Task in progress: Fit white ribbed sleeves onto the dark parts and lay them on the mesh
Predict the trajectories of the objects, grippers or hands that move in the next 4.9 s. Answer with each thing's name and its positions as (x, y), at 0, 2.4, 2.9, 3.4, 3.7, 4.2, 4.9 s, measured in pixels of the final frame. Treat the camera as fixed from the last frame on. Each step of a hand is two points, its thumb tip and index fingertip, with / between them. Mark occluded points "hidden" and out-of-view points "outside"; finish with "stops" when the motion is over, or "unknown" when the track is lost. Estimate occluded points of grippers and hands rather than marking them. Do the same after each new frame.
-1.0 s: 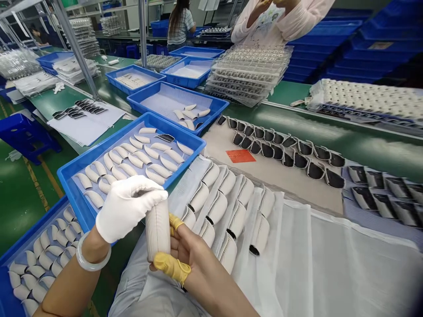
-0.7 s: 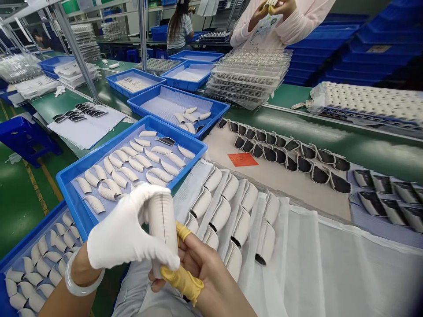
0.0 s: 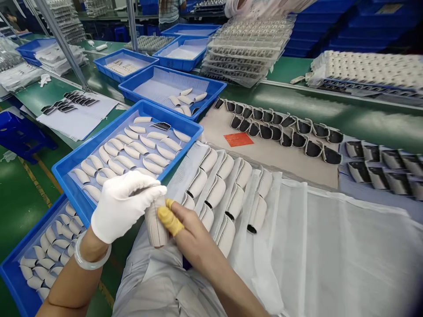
white ribbed curved shell: (157, 224) (149, 214) (154, 215) (159, 209) (166, 210) (176, 212) (181, 216)
right hand: (151, 207)/(156, 220) (159, 207)/(168, 236) (162, 210)/(165, 228) (159, 249)/(164, 219) (180, 219)/(167, 208) (183, 233)/(164, 219) (193, 232)/(171, 225)

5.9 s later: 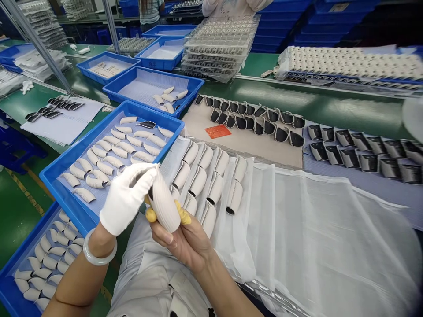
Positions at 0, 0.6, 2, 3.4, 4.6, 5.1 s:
white ribbed curved shell: (164, 203) (162, 205) (160, 190) (211, 215) (230, 233) (229, 225)
left hand: (153, 172)/(156, 166) (160, 171)/(152, 170) (150, 175)/(153, 166) (204, 181)/(195, 183) (219, 207)/(215, 207) unknown
right hand: (172, 200)/(153, 204) (161, 209)/(150, 204) (170, 199)/(156, 197) (229, 230)/(234, 233) (235, 250)/(225, 239) (178, 197)/(174, 195)

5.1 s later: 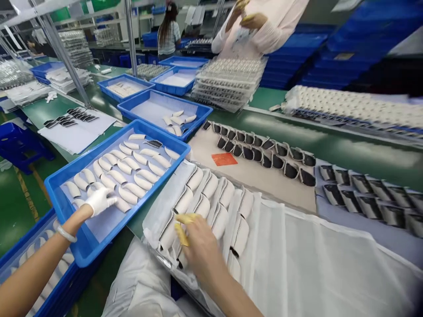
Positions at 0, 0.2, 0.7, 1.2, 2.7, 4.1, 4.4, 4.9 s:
white ribbed sleeve: (122, 204) (121, 207) (81, 197) (89, 198) (116, 209) (104, 213) (108, 216) (110, 216)
white shell with dark lining: (128, 195) (128, 195) (120, 191) (120, 207) (133, 224) (131, 222) (132, 225) (131, 226)
right hand: (176, 226)/(173, 223) (132, 200)/(133, 199) (119, 194)/(122, 188) (115, 212)/(116, 205) (117, 241)/(126, 224) (121, 231)/(127, 221) (119, 233)/(129, 223) (119, 238)/(130, 222)

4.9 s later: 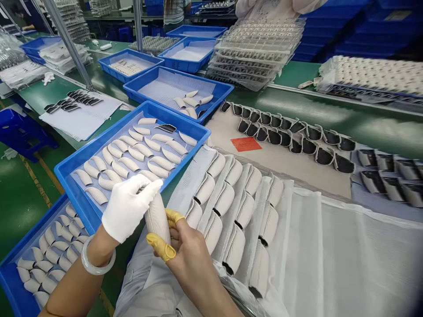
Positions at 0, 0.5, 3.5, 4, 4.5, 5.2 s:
white ribbed sleeve: (157, 220) (163, 231) (162, 218) (167, 216) (164, 218) (174, 212)
white shell with dark lining: (159, 220) (165, 231) (162, 218) (168, 216) (165, 218) (175, 212)
left hand: (158, 184)/(147, 198) (162, 195)/(158, 195) (159, 174)/(158, 182) (155, 173)/(164, 183) (156, 179)/(154, 191) (179, 224)/(171, 176)
right hand: (148, 234)/(155, 215) (152, 242)/(155, 222) (179, 212)/(172, 218) (177, 228)/(158, 214) (178, 227)/(154, 223) (188, 215)/(170, 231)

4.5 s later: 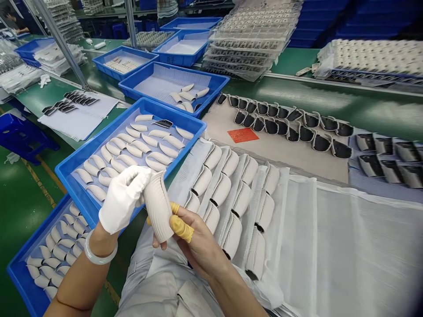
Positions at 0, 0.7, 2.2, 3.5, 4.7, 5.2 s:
white ribbed sleeve: (159, 207) (168, 201) (164, 199) (164, 204) (236, 207) (303, 203)
white shell with dark lining: (160, 207) (169, 201) (165, 200) (167, 202) (238, 207) (303, 203)
left hand: (150, 170)/(149, 183) (173, 212)/(166, 168) (166, 186)/(165, 168) (167, 176)/(163, 174) (251, 179)/(239, 180) (318, 180)/(312, 180)
right hand: (171, 214)/(150, 212) (181, 203)/(165, 218) (178, 199)/(160, 206) (168, 212)/(166, 207) (278, 225)/(269, 223) (335, 222)/(338, 218)

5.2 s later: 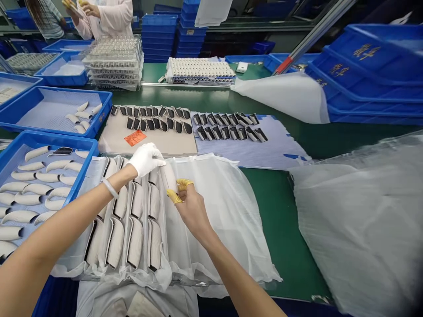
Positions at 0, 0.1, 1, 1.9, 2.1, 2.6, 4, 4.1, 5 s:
white ribbed sleeve: (169, 179) (168, 175) (171, 167) stops
white shell with dark lining: (169, 179) (168, 175) (171, 167) stops
white ribbed sleeve: hidden hidden hidden (40, 230) (34, 252) (34, 259) (47, 264) (46, 266) (41, 276)
white shell with dark lining: hidden hidden hidden (46, 202) (17, 229) outside outside outside outside
left hand: (163, 162)/(161, 163) (165, 158)/(164, 159) (87, 153)/(91, 151) outside outside outside outside outside outside
right hand: (170, 190)/(175, 184) (171, 187)/(177, 179) (164, 181)/(162, 174) (47, 210)/(50, 201) (17, 243)/(22, 238) outside (2, 274)/outside outside/(13, 267) outside

